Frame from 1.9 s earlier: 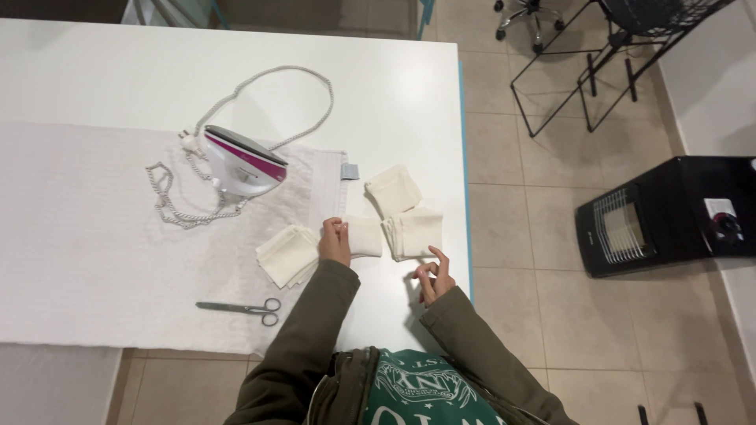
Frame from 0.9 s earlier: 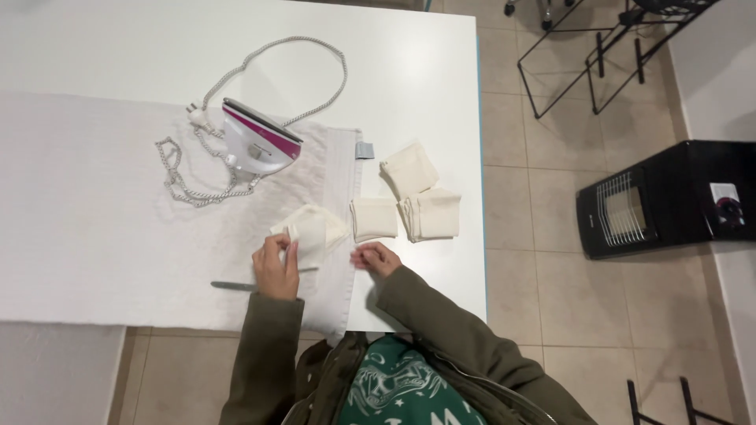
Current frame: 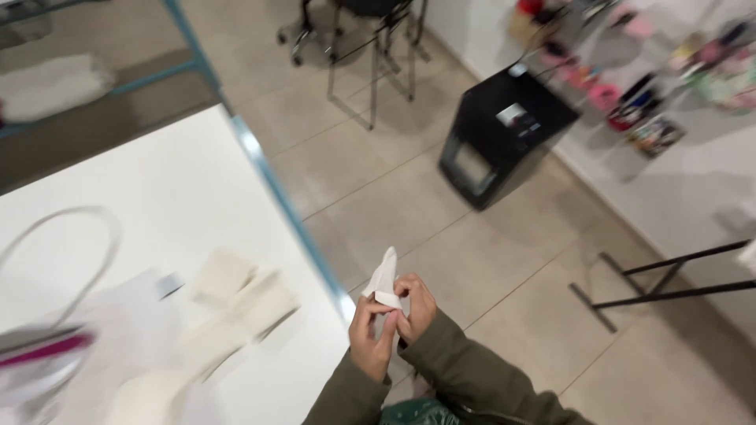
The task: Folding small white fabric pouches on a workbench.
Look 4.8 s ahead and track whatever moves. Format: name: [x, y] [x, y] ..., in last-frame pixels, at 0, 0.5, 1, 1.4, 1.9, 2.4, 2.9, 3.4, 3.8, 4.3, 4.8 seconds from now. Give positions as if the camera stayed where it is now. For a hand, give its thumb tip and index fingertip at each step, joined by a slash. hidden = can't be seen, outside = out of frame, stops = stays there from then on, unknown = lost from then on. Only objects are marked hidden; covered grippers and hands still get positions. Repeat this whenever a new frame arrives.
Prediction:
small white fabric pouch: [383, 281] [464, 226] [434, 157] [421, 133] [418, 125] [412, 120] [407, 124] [391, 133] [397, 129] [399, 121] [407, 111]
left hand: [393, 314]/[384, 309] [456, 216]/[453, 210] [433, 139]/[435, 122] [413, 123]/[417, 109] [415, 131]/[413, 126] [408, 132]/[405, 137] [397, 127]/[399, 135] [375, 121]/[396, 132] [380, 127]/[402, 132] [383, 124]/[406, 132] [385, 135]/[406, 141]
right hand: [389, 299]/[397, 290] [466, 243]/[464, 233] [438, 180]/[438, 161] [428, 144]/[428, 127] [424, 118]/[424, 108] [413, 108]/[414, 97] [409, 118]/[407, 112] [408, 128]/[402, 139] [416, 114]/[403, 122] [419, 95]/[396, 106] [427, 73]/[401, 80]

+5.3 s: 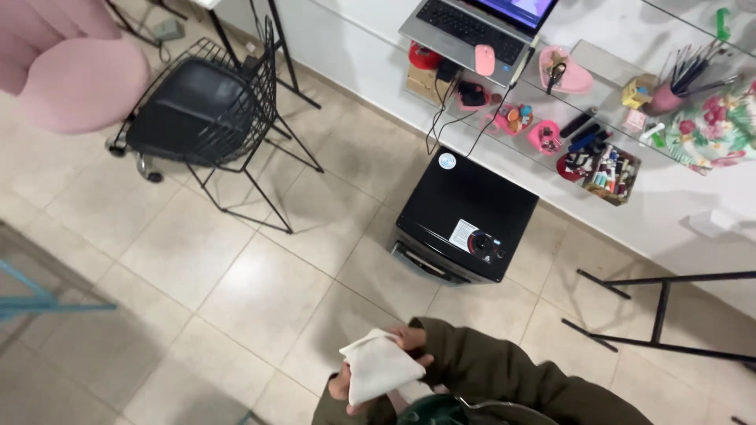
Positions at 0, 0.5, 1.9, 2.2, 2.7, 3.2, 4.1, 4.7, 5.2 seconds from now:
small white fabric pouch: [379, 367] [460, 409] outside outside outside outside outside outside outside
left hand: [398, 382]/[431, 383] [421, 385]/[433, 400] outside outside outside outside outside outside outside
right hand: [395, 343]/[369, 347] [456, 349]/[458, 369] outside outside outside outside outside outside outside

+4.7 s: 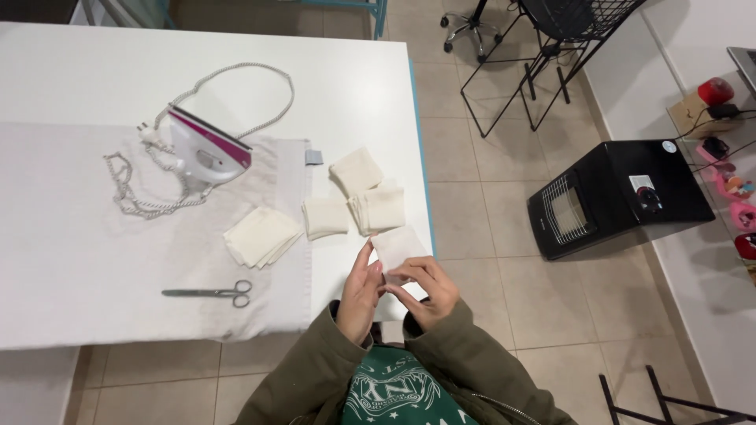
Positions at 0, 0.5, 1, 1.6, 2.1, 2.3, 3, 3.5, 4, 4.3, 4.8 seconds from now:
small white fabric pouch: [398, 251] [413, 237] [413, 237] [329, 221] [322, 209] stops
small white fabric pouch: [261, 235] [261, 235] [261, 235] [261, 235] [261, 235] [261, 235] [270, 217] [257, 217] [342, 235] [352, 224] [343, 227]
left hand: [377, 263]/[377, 238] [389, 251]/[380, 225] [391, 244]/[398, 230] [326, 220]/[313, 213] [272, 224]/[264, 209] [263, 227]/[255, 217] [264, 218]/[258, 211] [274, 226]/[269, 223] [344, 242]/[327, 210] [347, 234]/[339, 211] [325, 224]/[322, 219]
right hand: [392, 286]/[396, 269] [445, 247]/[448, 247] [427, 236]/[418, 234] [345, 221]/[352, 222] [310, 253]/[316, 213] [316, 248]/[318, 214] [423, 265]/[427, 236] [344, 247]/[336, 242] [355, 236]/[354, 232] [349, 249]/[349, 241] [350, 257]/[350, 251]

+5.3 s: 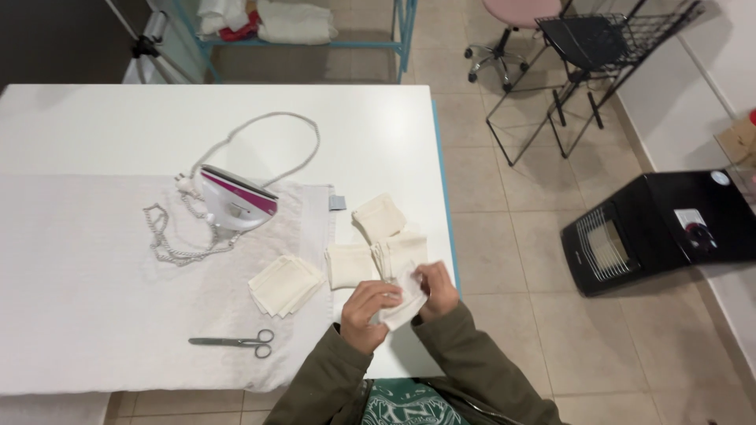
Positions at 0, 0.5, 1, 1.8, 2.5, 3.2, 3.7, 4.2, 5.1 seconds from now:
small white fabric pouch: [404, 297] [396, 299] [405, 307] [408, 334] [449, 314] [468, 307] [457, 316] [458, 297] [391, 289]
left hand: [400, 307]/[395, 298] [373, 285]/[392, 298] [376, 289]/[401, 303] [384, 295]/[386, 326] [437, 310]/[443, 304] [446, 314]/[448, 303] [447, 303]/[445, 291] [425, 288]/[423, 267] [375, 277]/[368, 273]
right hand: [412, 283]/[416, 273] [417, 297]/[404, 296] [436, 291]/[419, 302] [432, 307]/[429, 317] [448, 309]/[450, 298] [463, 305]/[464, 300] [454, 303]/[453, 296] [474, 284]/[475, 282] [407, 281]/[412, 278]

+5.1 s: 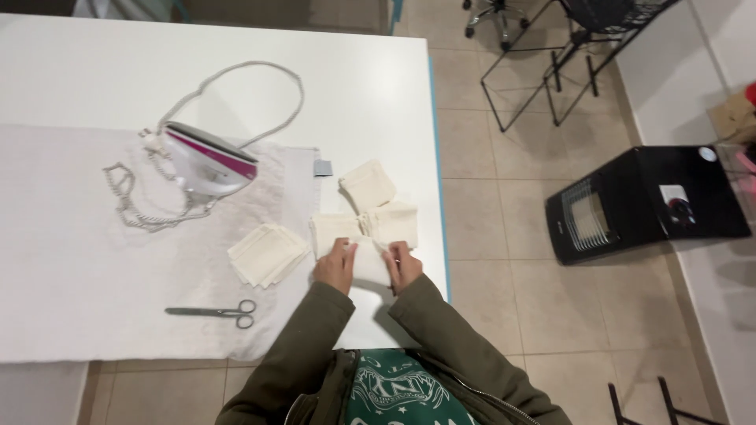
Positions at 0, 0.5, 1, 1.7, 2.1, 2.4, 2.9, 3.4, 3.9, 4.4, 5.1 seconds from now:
small white fabric pouch: [370, 262] [329, 237] stops
small white fabric pouch: [267, 254] [267, 254] [270, 237] [375, 253] [387, 268] [420, 274] [394, 283] [409, 283] [410, 276] [426, 267] [428, 269]
left hand: [355, 248]/[348, 243] [268, 240]/[262, 231] [290, 242]/[284, 239] [363, 248]/[361, 228] [378, 257]/[377, 247] [407, 296]/[402, 287] [371, 254]/[389, 258] [379, 267]/[406, 269] [384, 267]/[404, 263] [406, 265]/[417, 259] [415, 272]/[427, 270]
right hand: [388, 252]/[393, 249] [381, 247]/[390, 225] [355, 262]/[356, 254] [371, 279]/[371, 270] [398, 278]/[399, 272] [413, 254]/[425, 241] [415, 280]/[394, 278] [428, 262]/[405, 272] [427, 264]/[419, 271] [437, 268]/[441, 262] [434, 271]/[441, 258]

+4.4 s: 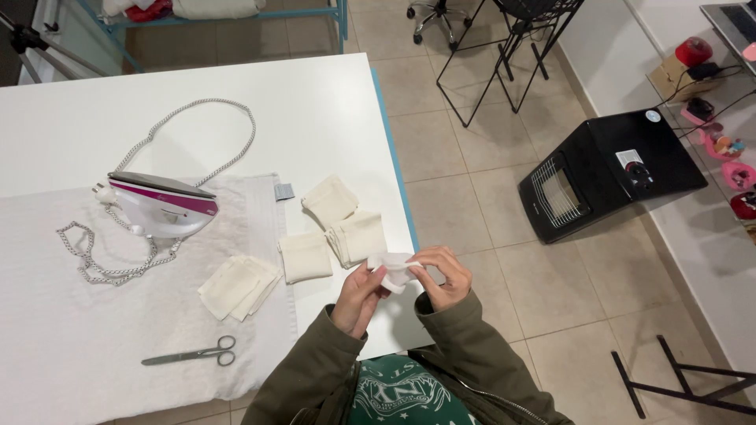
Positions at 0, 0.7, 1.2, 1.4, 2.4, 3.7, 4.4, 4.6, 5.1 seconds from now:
small white fabric pouch: [395, 269] [397, 271] [404, 274] [404, 275] [393, 278] [313, 249] stops
small white fabric pouch: [230, 286] [230, 286] [230, 286] [230, 286] [230, 286] [230, 286] [233, 273] [227, 271] [238, 259]
left hand: [381, 270]/[392, 263] [391, 276]/[404, 272] [385, 269]/[405, 265] [387, 270]/[407, 269] [364, 271]/[369, 256] [233, 272]/[225, 262] [232, 266]/[228, 265] [226, 264]/[222, 262] [223, 262]/[221, 259]
right hand: [409, 269]/[412, 262] [408, 272]/[411, 258] [437, 268]/[444, 249] [417, 280]/[418, 265] [413, 246]/[406, 259] [389, 277]/[383, 282] [322, 339]/[304, 304] [328, 340]/[310, 305] [335, 334]/[324, 300]

